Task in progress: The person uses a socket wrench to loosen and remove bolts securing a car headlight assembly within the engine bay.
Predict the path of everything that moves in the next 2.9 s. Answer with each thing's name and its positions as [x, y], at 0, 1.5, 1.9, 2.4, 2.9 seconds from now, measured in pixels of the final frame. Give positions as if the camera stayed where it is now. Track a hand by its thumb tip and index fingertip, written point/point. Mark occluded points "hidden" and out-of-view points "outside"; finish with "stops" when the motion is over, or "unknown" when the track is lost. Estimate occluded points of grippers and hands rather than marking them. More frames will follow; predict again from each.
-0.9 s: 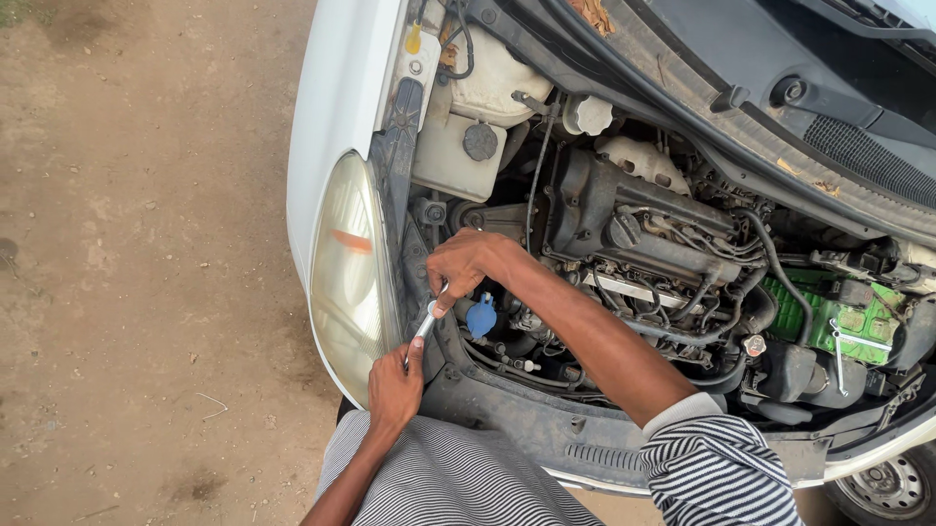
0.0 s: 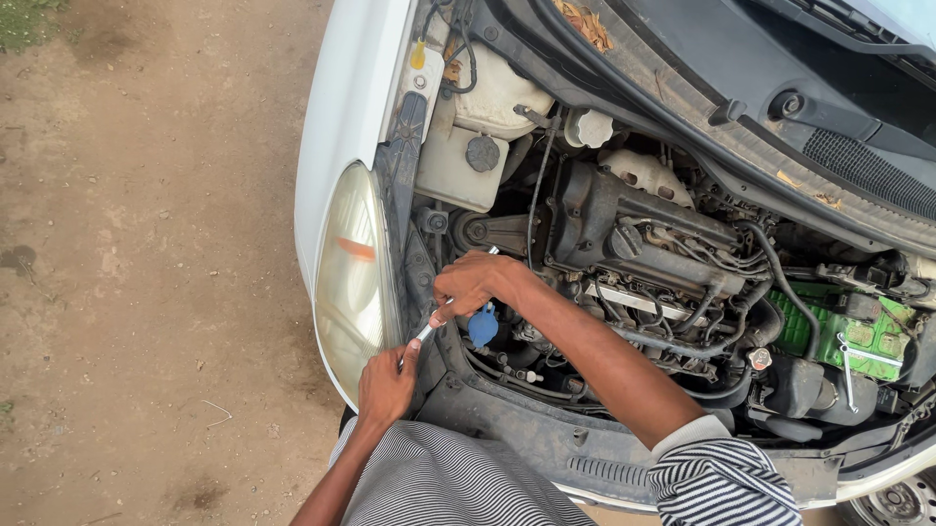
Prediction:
left hand: [415, 340]/[404, 374] [415, 297]/[392, 312] [443, 344]/[439, 353] [434, 333]/[430, 353] [431, 329]/[415, 337]
right hand: [435, 331]/[465, 314] [430, 319]/[454, 330] [453, 343]/[469, 311] [443, 330]/[473, 307] [443, 325]/[469, 322]

